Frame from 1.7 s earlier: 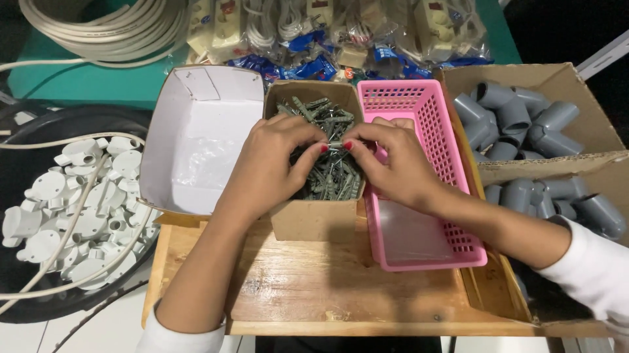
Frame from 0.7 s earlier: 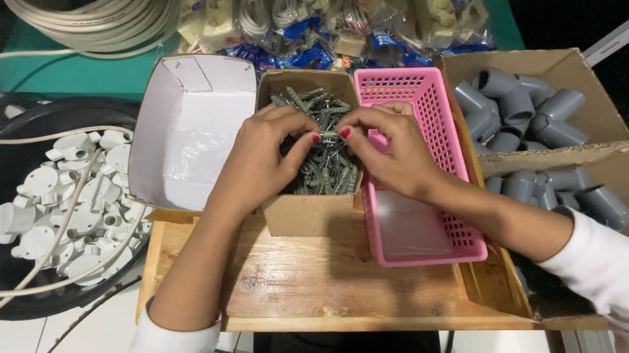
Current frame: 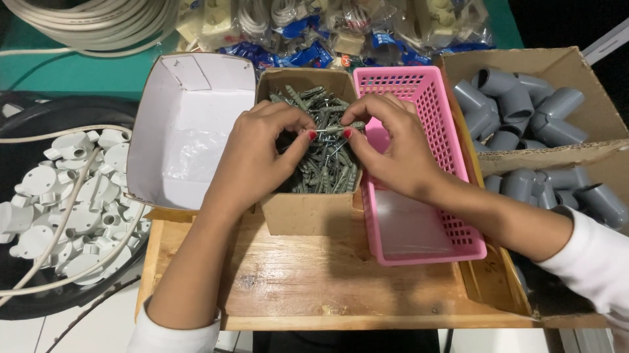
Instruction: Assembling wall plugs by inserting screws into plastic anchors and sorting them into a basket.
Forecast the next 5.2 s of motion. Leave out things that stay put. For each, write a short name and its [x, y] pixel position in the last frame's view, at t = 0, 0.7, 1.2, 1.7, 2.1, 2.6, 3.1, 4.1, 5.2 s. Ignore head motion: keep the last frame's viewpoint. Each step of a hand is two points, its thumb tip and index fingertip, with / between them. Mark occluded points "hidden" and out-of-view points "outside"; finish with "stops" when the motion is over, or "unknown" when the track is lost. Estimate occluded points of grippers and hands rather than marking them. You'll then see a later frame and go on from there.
left hand: [312, 133]/[315, 133] [284, 125]/[312, 110] [301, 148]/[320, 146] [297, 136]/[299, 145] [291, 131]/[310, 117] [283, 132]/[310, 102] [282, 125]/[306, 85] [310, 122]/[314, 113] [291, 98]/[290, 147]
right hand: [348, 131]/[344, 123] [354, 155]/[322, 137] [349, 156]/[337, 146] [326, 156]/[323, 135] [325, 152]/[323, 147] [319, 143]/[323, 141] [317, 143]/[321, 142] [324, 99]/[339, 130] [314, 113]/[318, 116]

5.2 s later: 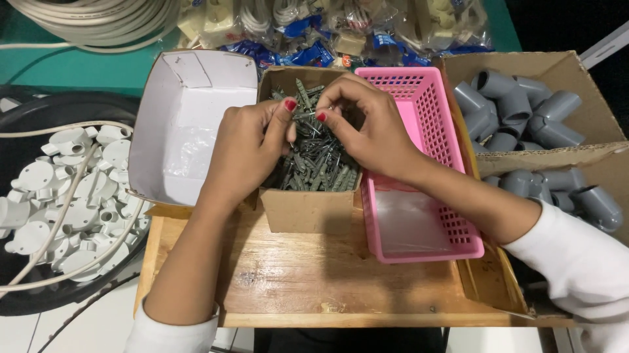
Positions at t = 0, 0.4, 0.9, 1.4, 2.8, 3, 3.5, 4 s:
left hand: [293, 96]/[291, 144] [306, 136]/[303, 129] [247, 91]/[272, 73] [261, 94]/[284, 90] [285, 102]/[286, 95] [281, 91]/[279, 113] [293, 108]/[290, 97] [284, 105]/[288, 100]
right hand: [316, 111]/[319, 114] [326, 130]/[327, 125] [319, 164]/[283, 156] [309, 148]/[305, 142] [329, 91]/[323, 89] [325, 95]/[320, 92] [327, 95]/[322, 95] [331, 100]/[324, 98]

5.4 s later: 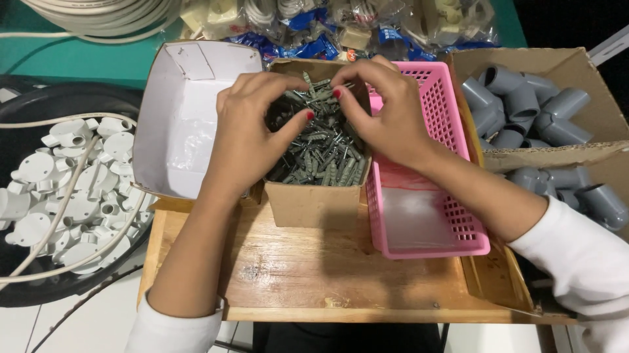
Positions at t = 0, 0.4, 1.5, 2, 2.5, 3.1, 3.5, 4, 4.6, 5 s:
left hand: [309, 112]/[310, 90] [307, 109]/[308, 110] [305, 98]/[303, 94] [292, 107]/[299, 82] [280, 90]/[292, 82] [257, 70]/[287, 82] [283, 114]/[306, 98] [309, 110]/[314, 111] [293, 90]/[286, 137] [291, 106]/[294, 77]
right hand: [338, 87]/[333, 87] [339, 84]/[336, 86] [335, 95]/[337, 94] [345, 103]/[341, 103] [336, 105]/[330, 104] [324, 157]/[284, 150] [309, 146]/[309, 133] [331, 103]/[332, 116] [331, 113]/[330, 110] [308, 151]/[300, 133]

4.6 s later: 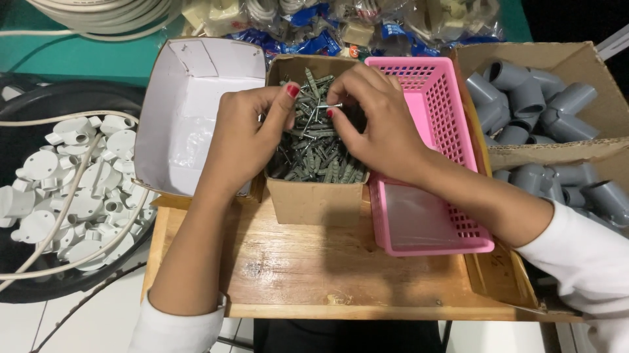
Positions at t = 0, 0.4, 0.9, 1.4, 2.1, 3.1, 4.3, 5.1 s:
left hand: [295, 86]/[288, 134] [293, 102]/[296, 73] [282, 91]/[297, 82] [261, 71]/[290, 59] [298, 92]/[295, 100] [301, 86]/[272, 131] [310, 111]/[306, 106] [292, 140]/[297, 133]
right hand: [334, 109]/[333, 106] [310, 147]/[302, 130] [323, 140]/[298, 135] [323, 150]/[288, 135] [324, 107]/[321, 92] [329, 100]/[330, 109] [358, 106]/[333, 100] [355, 109]/[330, 103]

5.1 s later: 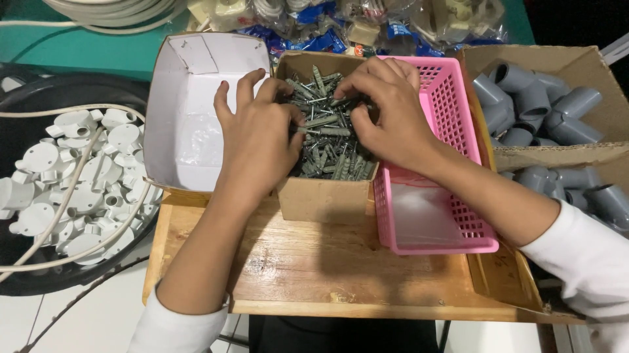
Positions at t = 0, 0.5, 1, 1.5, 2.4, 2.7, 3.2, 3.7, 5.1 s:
grey plastic wall plug: [320, 122] [328, 110] [333, 110] [322, 118] [318, 97] [317, 93] [317, 92] [323, 90] [315, 90]
left hand: [298, 137]/[302, 130] [328, 115]/[331, 104] [325, 103]/[334, 107] [316, 103]/[311, 139] [320, 107]/[322, 81] [323, 100]/[323, 83] [315, 101]/[321, 71] [303, 88]/[310, 89] [308, 92]/[309, 86]
right hand: [363, 107]/[338, 100] [339, 104]/[352, 118] [341, 102]/[346, 119] [326, 119]/[328, 119] [343, 99]/[348, 122] [344, 97]/[351, 121] [345, 96]/[354, 119] [345, 90]/[354, 116] [344, 90]/[353, 114]

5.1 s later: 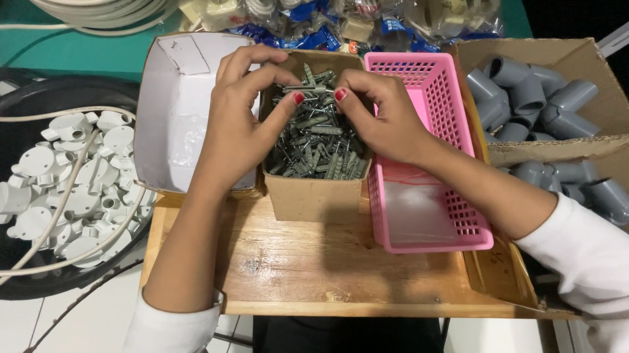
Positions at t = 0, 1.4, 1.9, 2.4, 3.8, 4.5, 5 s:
metal screw: hidden hidden hidden [300, 109] [309, 99] stops
left hand: [297, 92]/[298, 86] [283, 86]/[296, 81] [283, 89]/[297, 83] [308, 113]/[314, 97] [301, 95]/[293, 111] [302, 94]/[304, 101] [301, 102]/[308, 89]
right hand: [334, 89]/[344, 113] [325, 140]/[321, 125] [323, 137]/[332, 134] [330, 109]/[327, 106] [334, 99]/[326, 99] stops

